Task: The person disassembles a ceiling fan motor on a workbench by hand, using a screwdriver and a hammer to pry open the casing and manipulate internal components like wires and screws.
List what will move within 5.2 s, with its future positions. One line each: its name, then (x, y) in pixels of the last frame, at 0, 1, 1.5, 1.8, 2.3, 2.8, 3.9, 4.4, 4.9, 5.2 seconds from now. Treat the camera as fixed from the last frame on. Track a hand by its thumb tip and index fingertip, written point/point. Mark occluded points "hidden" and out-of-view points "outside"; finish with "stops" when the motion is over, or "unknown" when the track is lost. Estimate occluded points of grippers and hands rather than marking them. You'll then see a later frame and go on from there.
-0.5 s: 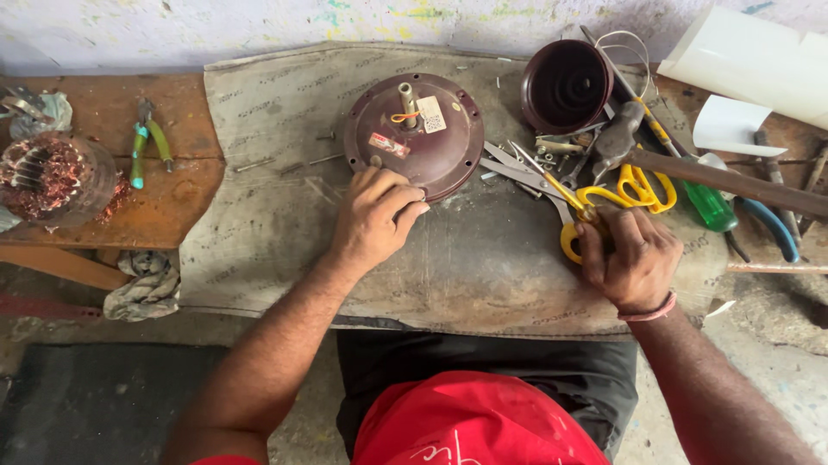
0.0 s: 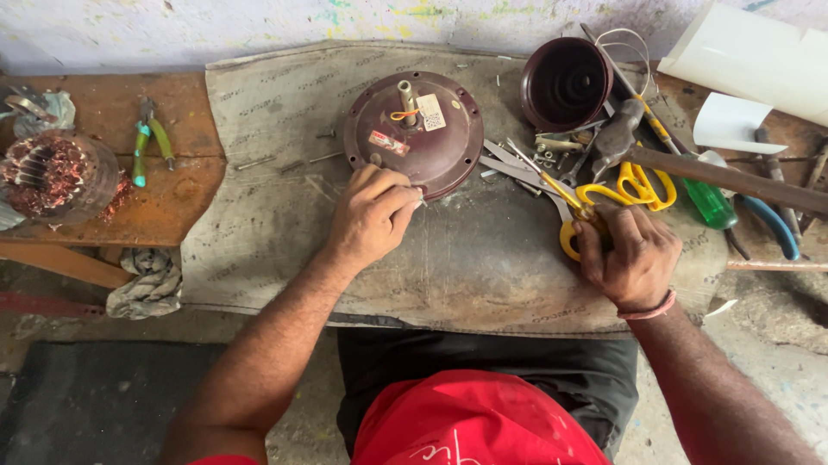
left hand: (419, 204)/(417, 198) (453, 189)/(452, 183) (456, 188)/(454, 182) (455, 185)/(450, 183) (389, 186)/(385, 182) (411, 199)/(410, 194) (420, 189)/(411, 181) (418, 186)/(425, 170) (199, 170)/(180, 159) (338, 161)/(302, 124)

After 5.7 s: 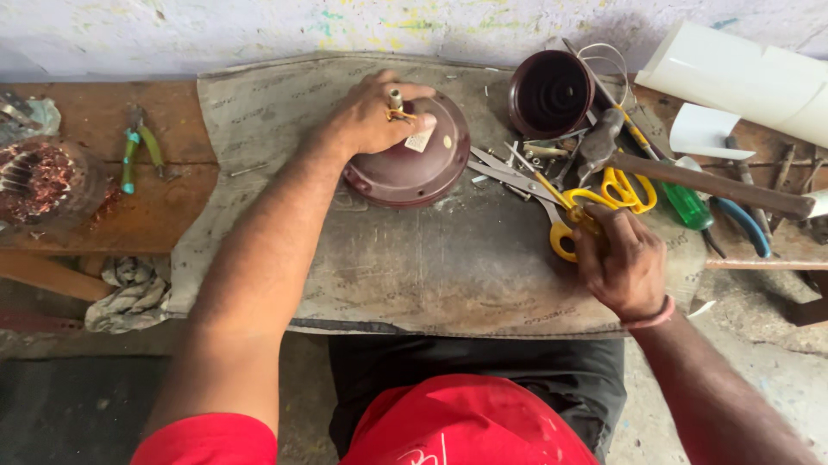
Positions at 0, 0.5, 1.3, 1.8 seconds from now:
yellow-handled screwdriver: (567, 205) (540, 220) (524, 169) (528, 171)
left hand: (431, 125)/(430, 91) (434, 136)/(434, 102) (438, 145)/(437, 111) (432, 146)/(435, 116)
right hand: (581, 228)/(586, 205) (557, 243)/(545, 218) (570, 186)/(537, 171) (564, 198)/(523, 174)

